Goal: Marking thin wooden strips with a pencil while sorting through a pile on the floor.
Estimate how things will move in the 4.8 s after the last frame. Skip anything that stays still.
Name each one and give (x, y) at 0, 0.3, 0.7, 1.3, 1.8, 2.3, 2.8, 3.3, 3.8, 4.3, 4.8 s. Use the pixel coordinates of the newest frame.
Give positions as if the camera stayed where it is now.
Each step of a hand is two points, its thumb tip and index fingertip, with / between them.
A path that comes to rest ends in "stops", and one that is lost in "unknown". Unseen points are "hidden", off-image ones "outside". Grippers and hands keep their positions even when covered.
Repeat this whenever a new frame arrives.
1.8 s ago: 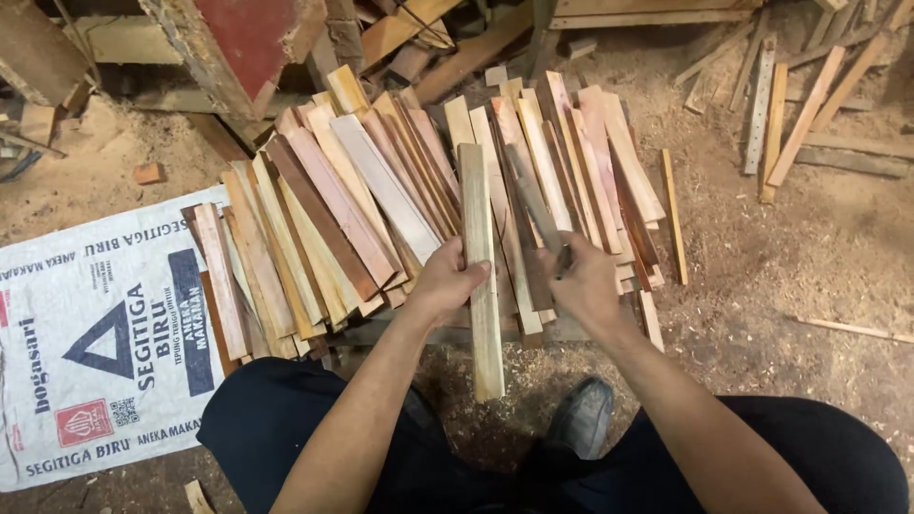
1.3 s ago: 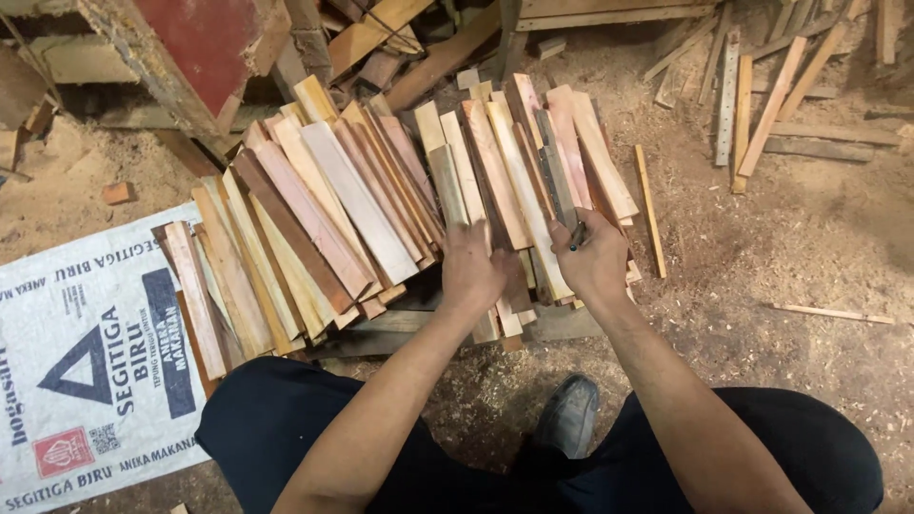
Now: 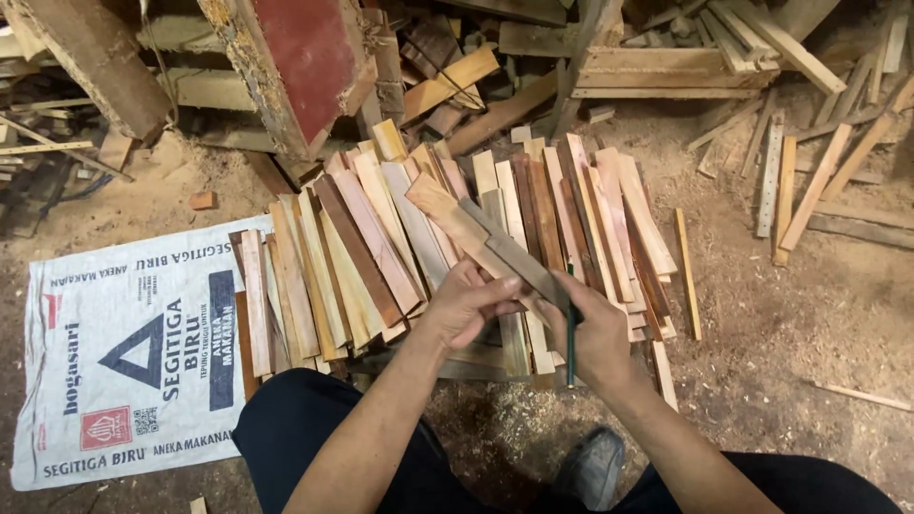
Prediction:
dark green pencil: (570, 328) (555, 338) (554, 337) (629, 323) (621, 316) (615, 322) (673, 288) (555, 320) (531, 326) (508, 333) (540, 327)
short dark flat measuring strip: (514, 254) (493, 261) (491, 262) (532, 289) (510, 277) (473, 257) (549, 308) (470, 259) (338, 247) (449, 255) (520, 278)
light orange grained wooden strip: (486, 250) (478, 254) (477, 253) (520, 268) (497, 262) (461, 241) (555, 287) (483, 269) (383, 219) stops
left hand: (513, 285)/(502, 251) (515, 283)/(505, 250) (518, 282)/(506, 254) (565, 343)/(555, 336) (543, 314)/(536, 282) (499, 273)/(488, 246) (555, 350)/(551, 341) (503, 279)/(479, 263) (340, 235)/(337, 227) (449, 250)/(453, 245) (487, 351)/(476, 343)
right hand: (533, 302)/(542, 273) (531, 309)/(538, 286) (531, 312)/(538, 289) (588, 265)/(546, 270) (566, 272)/(537, 285) (571, 280)/(556, 290) (606, 257)/(579, 278) (508, 309)/(514, 289) (420, 261)/(417, 249) (459, 321)/(476, 327) (523, 330)/(538, 327)

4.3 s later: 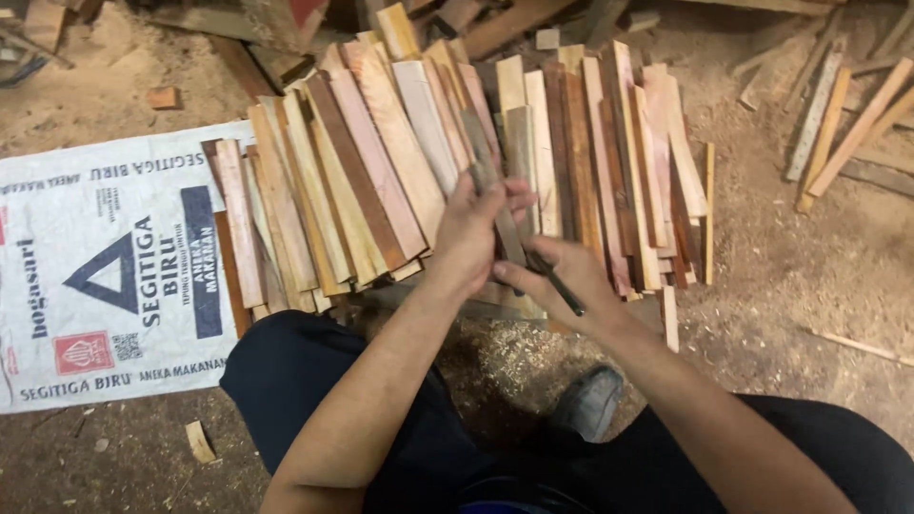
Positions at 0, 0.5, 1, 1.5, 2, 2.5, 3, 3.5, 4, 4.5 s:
dark green pencil: (557, 283) (576, 271) (554, 295) (528, 319) (473, 330) (571, 262) (635, 255) (625, 256) (657, 257) (584, 287)
short dark flat measuring strip: (493, 188) (559, 215) (529, 230) (486, 256) (518, 255) (553, 254) hidden hidden hidden hidden
greyish-green wooden strip: (521, 186) (521, 186) (521, 186) (521, 186) (521, 186) (521, 186) (521, 186) (544, 216) (529, 186) (521, 181)
long stained wooden slat with end block: (478, 297) (478, 297) (487, 304) (568, 420) (463, 238) (460, 309) (609, 169) (632, 168) (627, 136) (542, 215)
left hand: (494, 183)/(496, 176) (508, 290)/(495, 280) (489, 301)/(485, 300) (533, 420)/(557, 403) (444, 203)/(436, 191) (482, 234)/(482, 221) (556, 267)/(527, 267) (568, 298)/(548, 280) (564, 222)/(560, 185) (590, 248)/(580, 207)
right hand: (500, 267)/(518, 274) (558, 273)/(572, 270) (547, 289)/(553, 280) (508, 306)/(508, 280) (487, 311)/(487, 296) (535, 236)/(536, 230) (597, 247)/(602, 239) (601, 246)/(617, 237) (601, 252)/(635, 209) (571, 269)/(591, 241)

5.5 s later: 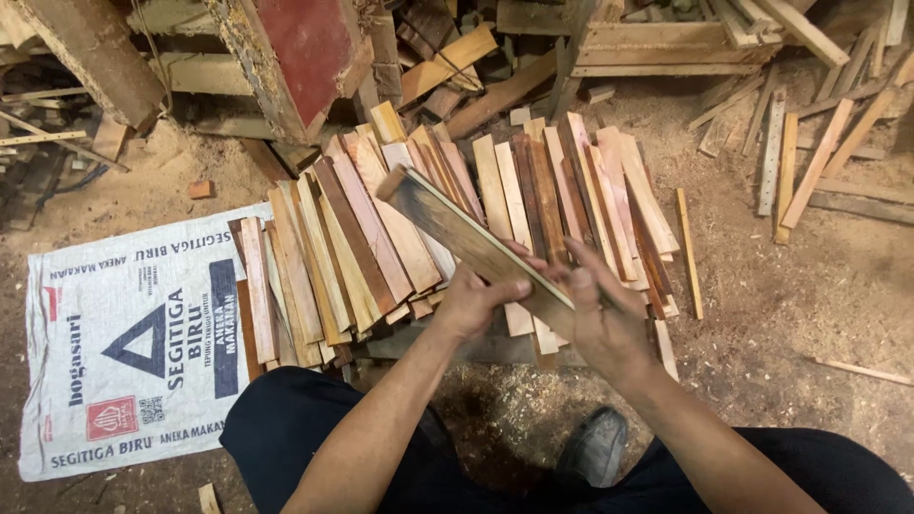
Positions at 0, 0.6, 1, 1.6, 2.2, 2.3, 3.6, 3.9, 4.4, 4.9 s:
dark green pencil: hidden (610, 297) (576, 262) (636, 306) (577, 318) (544, 302) hidden (623, 276) (609, 277) (614, 296)
greyish-green wooden strip: (493, 240) (486, 236) (480, 226) (451, 225) (485, 246) (482, 264) hidden hidden hidden hidden
long stained wooden slat with end block: (483, 254) (474, 248) (485, 261) (446, 238) (468, 254) (443, 258) (404, 183) (584, 180) (575, 196) (551, 206)
pale cream wooden strip: (493, 193) (493, 193) (493, 193) (493, 193) (493, 193) (493, 193) (493, 193) (493, 193) (515, 224) (444, 216)
left hand: (534, 292)/(524, 254) (540, 297)/(534, 254) (556, 334)/(557, 306) (482, 256)/(471, 219) (502, 272)/(488, 235) (469, 271)/(445, 240) (405, 202)/(425, 212) (535, 305)/(505, 314) (543, 288)/(546, 288) (501, 266)/(495, 219)
right hand: (566, 276)/(557, 247) (553, 273)/(538, 270) (518, 233)/(498, 233) (579, 287)/(567, 285) (531, 306)/(519, 296) (505, 294)/(501, 285) (444, 267)/(443, 259) (571, 270)/(599, 251) (576, 275)/(600, 252) (550, 296)/(581, 265)

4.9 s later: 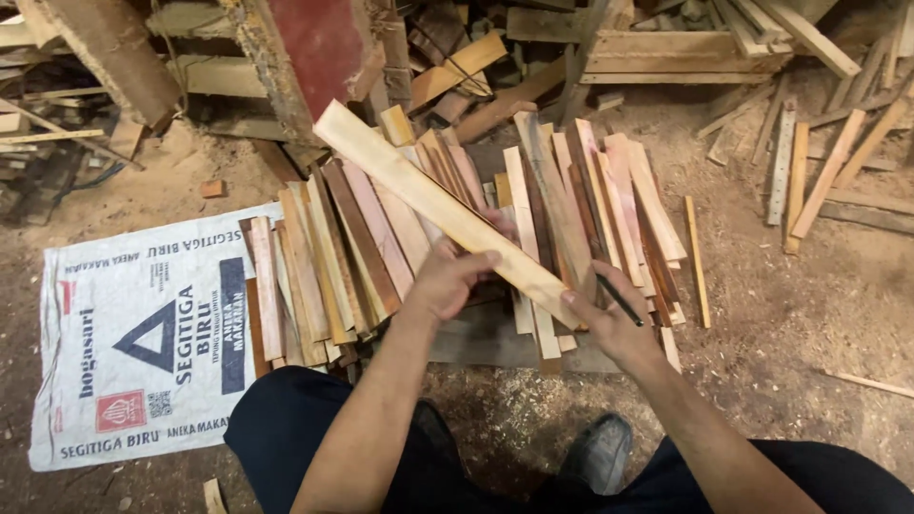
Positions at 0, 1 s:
dark green pencil: (618, 298) (644, 275)
long stained wooden slat with end block: (557, 207) (595, 167)
left hand: (505, 265)/(501, 219) (427, 214)/(431, 207)
right hand: (554, 297)/(586, 267) (591, 262)/(599, 236)

